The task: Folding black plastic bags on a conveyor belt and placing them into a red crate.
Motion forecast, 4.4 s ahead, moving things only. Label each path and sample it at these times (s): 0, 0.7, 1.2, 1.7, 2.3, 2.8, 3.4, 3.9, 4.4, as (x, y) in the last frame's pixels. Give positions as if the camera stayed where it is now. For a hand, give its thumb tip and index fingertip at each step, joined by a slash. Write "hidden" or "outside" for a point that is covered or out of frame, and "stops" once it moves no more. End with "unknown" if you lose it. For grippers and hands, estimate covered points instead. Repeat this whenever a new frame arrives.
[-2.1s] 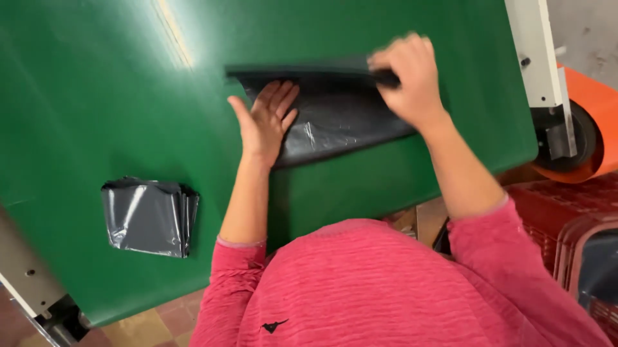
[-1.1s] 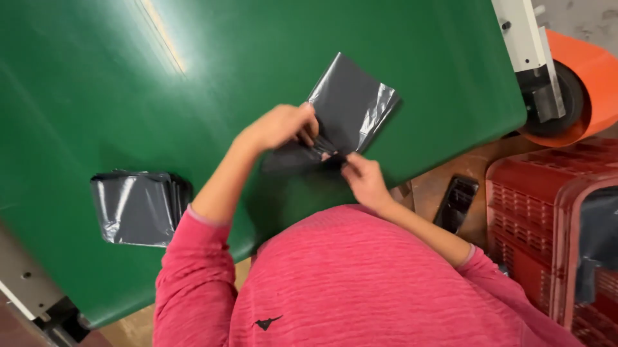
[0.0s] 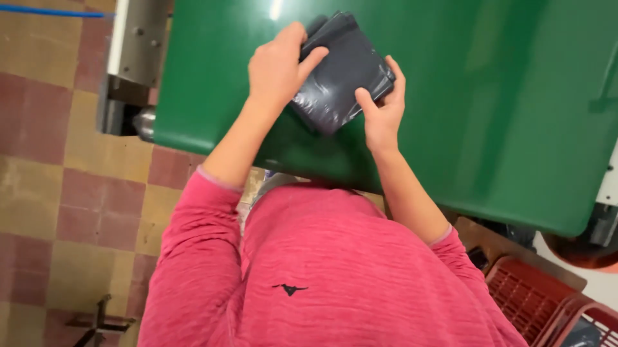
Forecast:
stack of folded black bags: (338, 77) (316, 78) (319, 87) (545, 303) outside hidden hidden hidden hidden
left hand: (326, 51)/(300, 43) (323, 61)/(310, 35) unknown
right hand: (358, 92)/(388, 58) (333, 86)/(369, 55) (342, 109)/(380, 76) (552, 346)/outside outside outside (408, 345)/outside outside (404, 346)/outside

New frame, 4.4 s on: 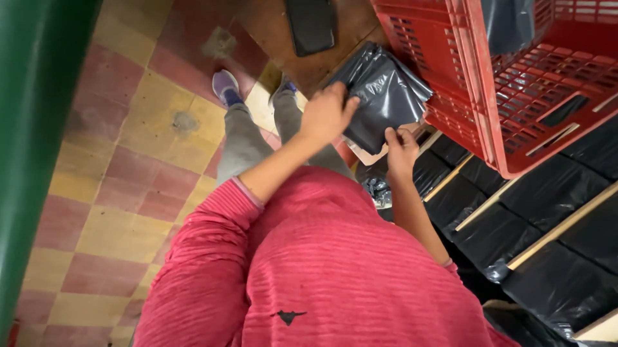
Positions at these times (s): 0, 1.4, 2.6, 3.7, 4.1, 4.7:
small bundle of folded black bags: (386, 106) (450, 146) (485, 23) (522, 15) stops
stack of folded black bags: (362, 75) (362, 75) (362, 75) (378, 96) (377, 99) (382, 98)
left hand: (358, 103)/(341, 97) (420, 182)/(437, 173) (482, 9)/outside (342, 120)/(342, 101) (343, 118)/(340, 105) (365, 85)/(365, 64)
right hand: (388, 131)/(390, 136) (420, 175)/(464, 153) (496, 32)/(528, 14) (395, 125)/(397, 126) (391, 134)/(392, 135) (399, 118)/(409, 111)

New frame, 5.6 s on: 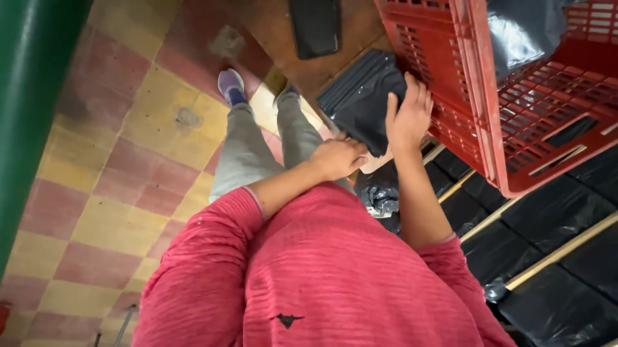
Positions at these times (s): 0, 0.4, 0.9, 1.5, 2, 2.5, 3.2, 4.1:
stack of folded black bags: (365, 101) (375, 102) (367, 133) outside outside outside hidden hidden
left hand: (363, 161)/(359, 154) (366, 103)/(337, 69) (365, 139)/(354, 113) outside outside outside outside outside
right hand: (389, 93)/(410, 72) (381, 127)/(393, 120) (350, 137)/(358, 121) outside outside outside (44, 120)/(38, 118) outside

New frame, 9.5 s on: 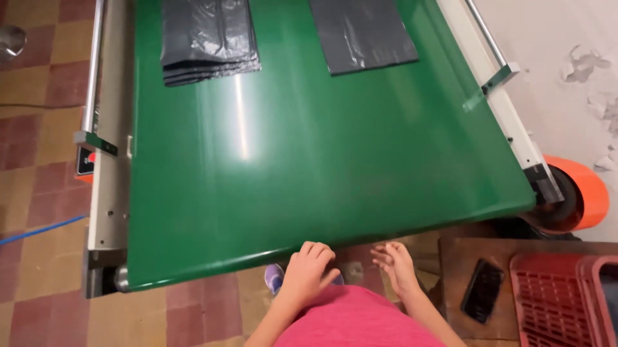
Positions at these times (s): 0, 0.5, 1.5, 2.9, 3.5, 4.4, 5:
black plastic bag: (364, 27) (364, 27) (397, 126) (367, 119) (371, 135) (391, 155) (391, 160)
black plastic bag: (209, 35) (209, 35) (209, 35) (209, 35) (209, 35) (209, 35) (177, 164)
left hand: (336, 274)/(331, 259) (382, 253)/(383, 214) (382, 224)/(383, 221) (323, 106)/(339, 114) (329, 171)/(325, 148) (372, 147)/(355, 140) (241, 228)/(211, 204)
right hand: (389, 246)/(387, 246) (409, 251)/(410, 239) (450, 211)/(474, 208) (396, 108)/(396, 101) (400, 172)/(399, 165) (413, 177)/(407, 175) (299, 199)/(295, 204)

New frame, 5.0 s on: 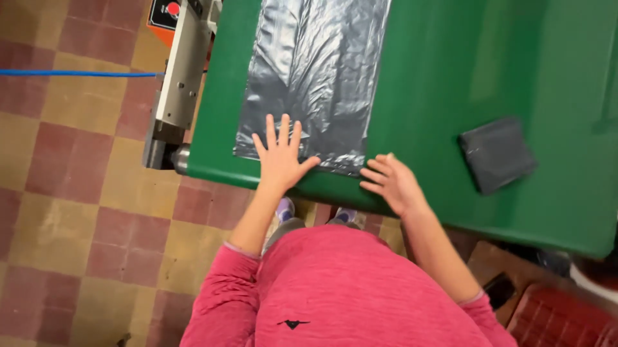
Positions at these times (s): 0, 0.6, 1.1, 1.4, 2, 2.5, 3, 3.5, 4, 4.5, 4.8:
black plastic bag: (497, 154) (497, 154) (497, 154) (497, 154) (497, 154) (497, 154) (497, 154) (497, 154) (497, 154) (489, 156) (511, 175)
black plastic bag: (314, 72) (320, 69) (337, 102) (344, 95) (339, 93) (323, 120) (339, 123) (356, 133) (413, 161) (470, 148) (484, 161)
left hand: (318, 158)/(296, 121) (298, 178)/(285, 141) (281, 123)/(280, 117) (313, 10)/(310, 4) (326, 59)/(325, 57) (255, 75)/(268, 75) (285, 152)/(286, 148) (349, 111)/(332, 113) (426, 143)/(424, 135) (494, 137)/(486, 120) (509, 157)/(515, 144)
right hand: (390, 155)/(376, 155) (348, 157)/(369, 139) (431, 145)/(404, 153) (432, 36)/(406, 55) (381, 43)/(385, 26) (359, 145)/(355, 135) (317, 163)/(314, 143) (373, 152)/(367, 148) (443, 172)/(450, 171) (501, 160)/(529, 160) (524, 177)/(583, 163)

